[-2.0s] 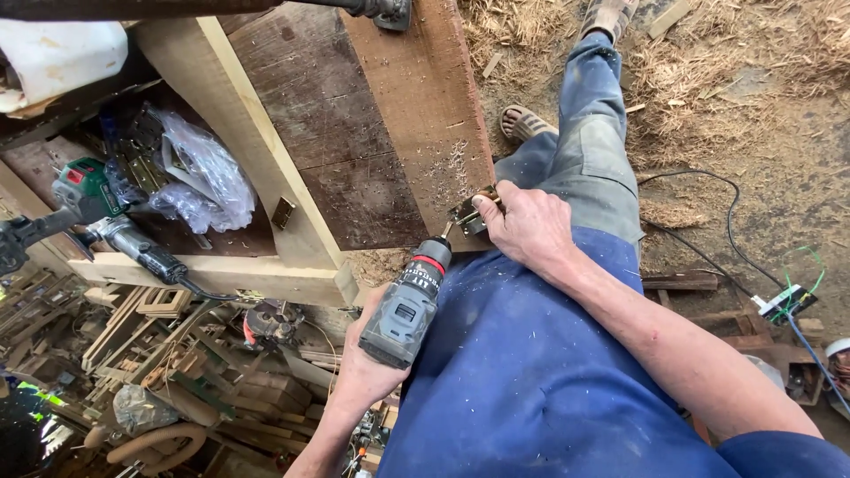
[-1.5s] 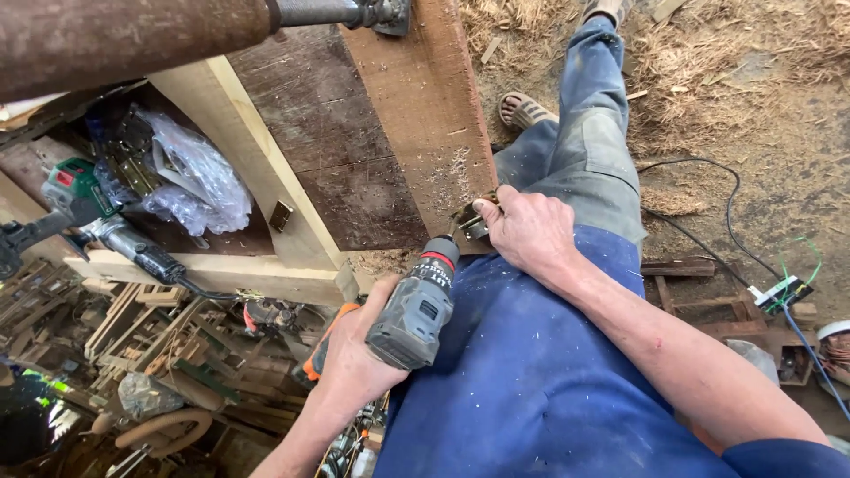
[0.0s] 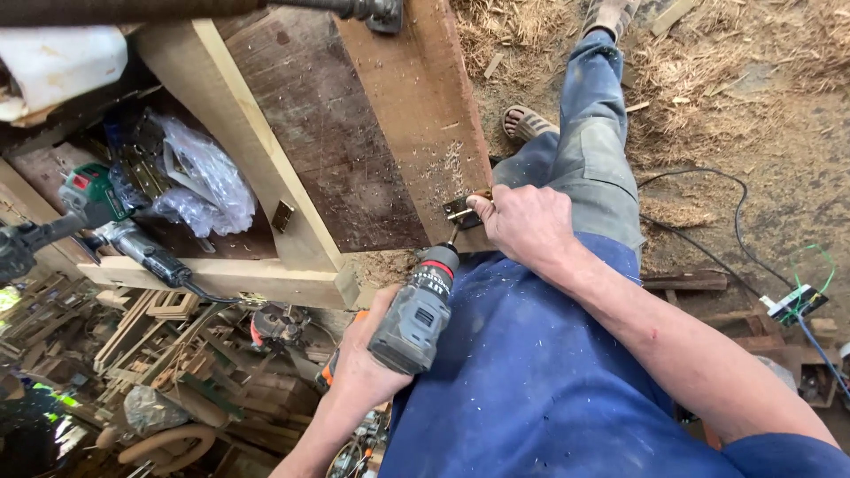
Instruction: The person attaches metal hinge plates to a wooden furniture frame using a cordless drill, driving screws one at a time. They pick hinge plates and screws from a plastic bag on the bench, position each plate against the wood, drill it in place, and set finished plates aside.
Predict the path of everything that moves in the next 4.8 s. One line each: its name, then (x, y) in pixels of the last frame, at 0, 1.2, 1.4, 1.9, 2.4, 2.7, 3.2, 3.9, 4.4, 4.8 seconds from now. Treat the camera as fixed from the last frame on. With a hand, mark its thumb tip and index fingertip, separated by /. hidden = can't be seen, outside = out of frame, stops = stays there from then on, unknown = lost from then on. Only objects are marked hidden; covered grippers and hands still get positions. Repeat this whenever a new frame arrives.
grey and orange cordless drill: (417, 319) (413, 329) (418, 320) (425, 313) (435, 308) (439, 310) (427, 307) (418, 299) (415, 292) (427, 298)
left hand: (424, 340)/(405, 287) (417, 351)/(401, 299) (426, 342)/(406, 289) (430, 334)/(414, 280) (435, 331)/(419, 272) (442, 331)/(422, 274) (428, 342)/(415, 280) (424, 329)/(411, 271) (419, 316)/(410, 258) (434, 323)/(411, 261)
right hand: (475, 195)/(508, 209) (475, 194)/(511, 214) (474, 196)/(513, 217) (475, 199)/(512, 219) (480, 196)/(515, 222) (481, 196)/(516, 221) (480, 199)/(515, 226) (487, 211)/(510, 212) (486, 215)/(512, 220) (487, 216)/(513, 222)

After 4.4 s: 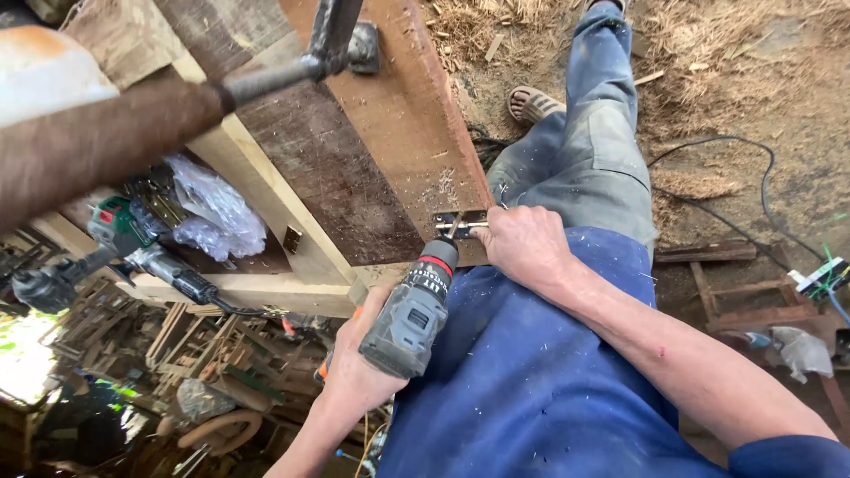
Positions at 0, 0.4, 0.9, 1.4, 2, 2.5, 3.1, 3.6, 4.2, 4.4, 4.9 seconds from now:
grey and orange cordless drill: (409, 319) (423, 322) (420, 318) (406, 328) (396, 344) (411, 345) (413, 330) (416, 333) (422, 332) (425, 334) (402, 338)
brass butt hinge: (461, 224) (464, 224) (462, 223) (461, 221) (433, 216) (457, 214) (460, 217) stops
left hand: (415, 342)/(403, 286) (430, 348)/(406, 286) (430, 340)/(408, 289) (421, 361)/(396, 297) (419, 365)/(385, 328) (431, 374)/(402, 322) (426, 357)/(405, 309) (419, 356)/(403, 307) (427, 357)/(405, 303) (431, 359)/(407, 302) (413, 359)/(391, 312)
right hand: (479, 230)/(505, 232) (480, 231)/(507, 235) (480, 231)/(506, 238) (475, 229)/(505, 214) (436, 225)/(449, 195) (474, 205)/(484, 210) (476, 221)/(493, 209) (479, 219)/(509, 219) stops

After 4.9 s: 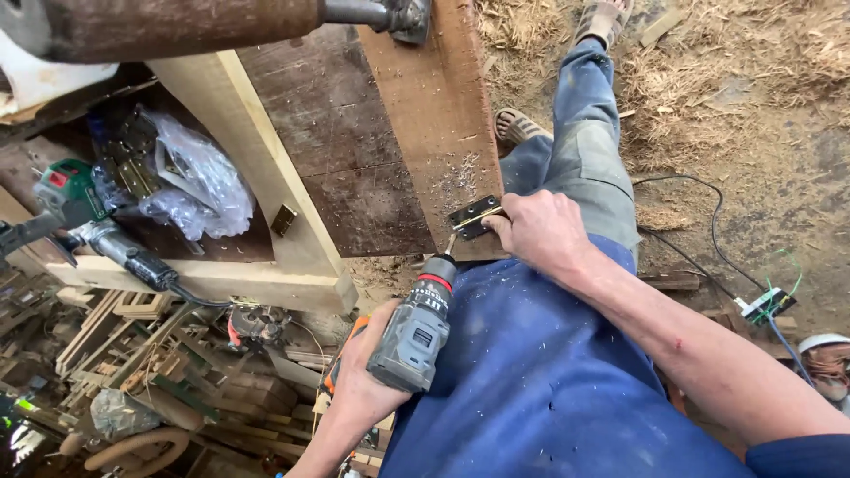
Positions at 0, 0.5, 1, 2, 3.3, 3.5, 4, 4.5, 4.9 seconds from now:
grey and orange cordless drill: (414, 332) (408, 316) (425, 305) (425, 315) (433, 287) (348, 352) (266, 346) (267, 338) (231, 396)
brass butt hinge: (475, 218) (478, 218) (481, 217) (482, 212) (484, 209) (495, 205) (494, 334) (471, 386) (463, 329)
left hand: (425, 355)/(404, 304) (418, 343)/(401, 288) (428, 336)/(405, 277) (425, 343)/(415, 289) (426, 322)/(423, 264) (389, 346)/(382, 279) (335, 275)/(317, 256) (370, 296)/(342, 290) (458, 343)/(450, 330)
right hand: (492, 219)/(517, 220) (492, 220)/(516, 219) (495, 219)/(520, 221) (497, 216)/(522, 217) (498, 211)/(521, 215) (515, 214)/(539, 219) (501, 349)/(516, 348) (486, 397)/(502, 389) (477, 338)/(491, 335)

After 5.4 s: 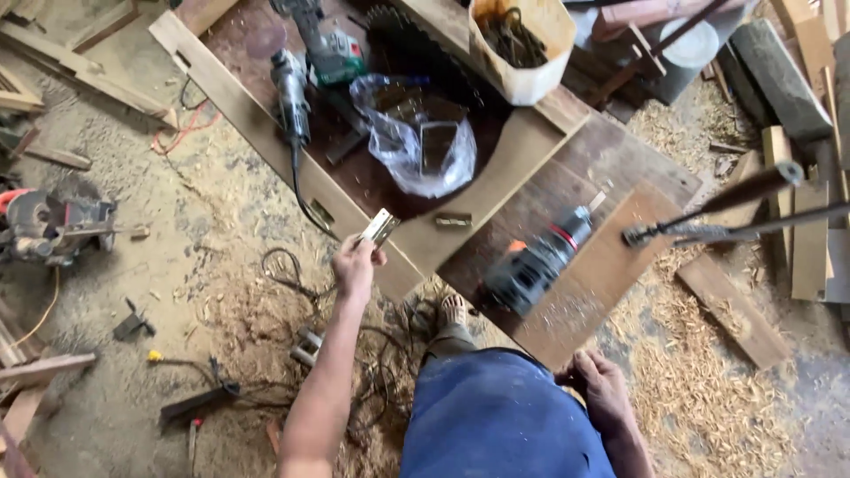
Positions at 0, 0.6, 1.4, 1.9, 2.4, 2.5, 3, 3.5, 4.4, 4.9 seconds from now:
brass butt hinge: (453, 220) (453, 220) (437, 282) (555, 374) (571, 375) (573, 368) (569, 366) (582, 370) (576, 370) (574, 370)
left hand: (370, 243)/(372, 237) (428, 204)/(433, 205) (438, 287)/(437, 286) (552, 379)/(545, 381) (572, 377)/(560, 382) (569, 377)/(562, 377) (567, 364)/(575, 363) (572, 379)/(582, 369) (562, 368)/(568, 366) (565, 384)/(573, 367)
right hand: (580, 355)/(572, 372) (579, 366)/(577, 369) (566, 374)/(557, 373) (549, 383)/(559, 365) (559, 378)/(573, 379) (567, 377)/(579, 383) (565, 368)/(581, 375) (570, 365)/(585, 377) (570, 379)/(583, 376) (571, 374)/(585, 373)

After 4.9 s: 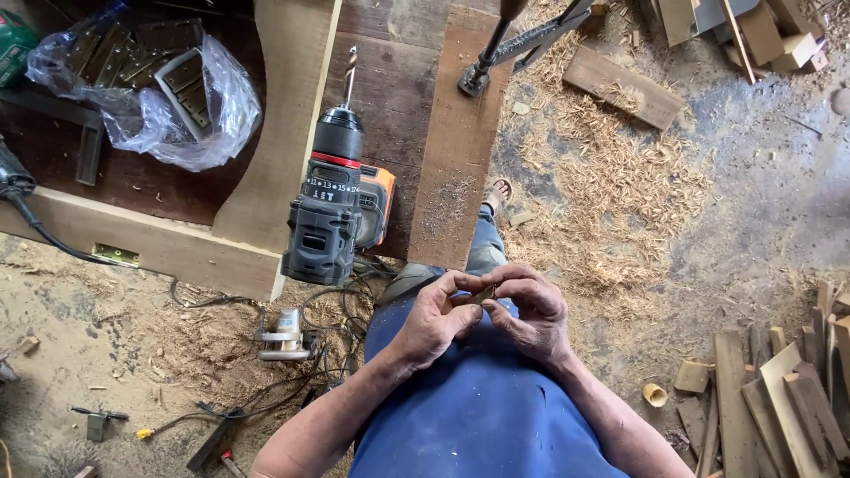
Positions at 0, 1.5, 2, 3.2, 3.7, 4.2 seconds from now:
grey and orange cordless drill: (329, 211) (318, 239) (391, 281) (402, 257) (386, 294) (369, 307)
brass butt hinge: (482, 295) (465, 230) (456, 238) (430, 243) (433, 250) (434, 252)
left hand: (482, 309)/(485, 286) (284, 257)/(355, 243) (392, 299)/(389, 256) (399, 282)/(408, 228) (408, 296)/(395, 251) (417, 295)/(384, 269)
right hand: (479, 303)/(493, 294) (473, 227)/(479, 231) (462, 243)/(479, 212) (437, 247)/(457, 257) (438, 253)/(456, 265) (448, 256)/(454, 267)

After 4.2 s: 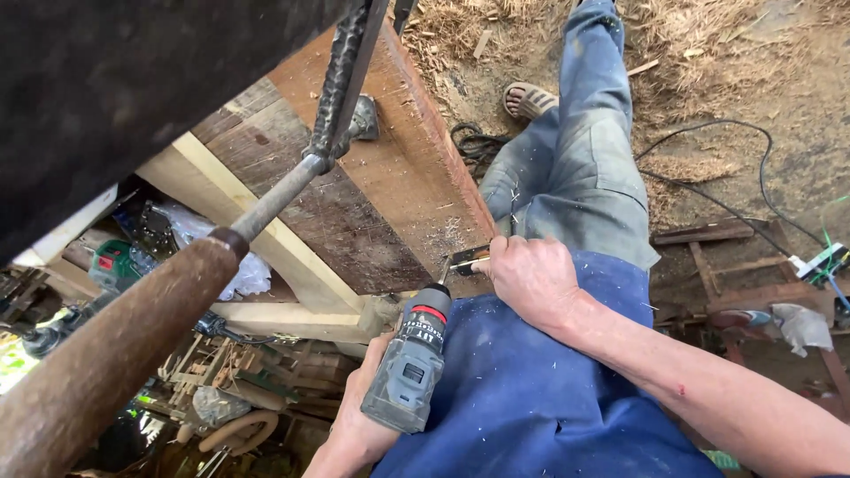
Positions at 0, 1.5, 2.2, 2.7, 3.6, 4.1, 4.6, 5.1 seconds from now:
grey and orange cordless drill: (409, 369) (416, 359) (426, 358) (420, 357) (413, 361) (411, 358) (424, 351) (405, 344)
brass butt hinge: (469, 262) (461, 248) (464, 246) (460, 248) (471, 234) stops
left hand: (423, 383)/(403, 338) (426, 386)/(410, 343) (444, 384)/(416, 326) (439, 382)/(410, 321) (437, 391)/(414, 342) (440, 391)/(419, 340) (438, 377)/(418, 335) (406, 380)/(397, 323)
right hand: (488, 259)/(504, 264) (470, 250)/(510, 248) (495, 251)/(500, 258) (476, 253)/(503, 258) (481, 248)/(519, 240) (482, 247)/(518, 239) (486, 246)/(509, 247) (481, 246)/(514, 252)

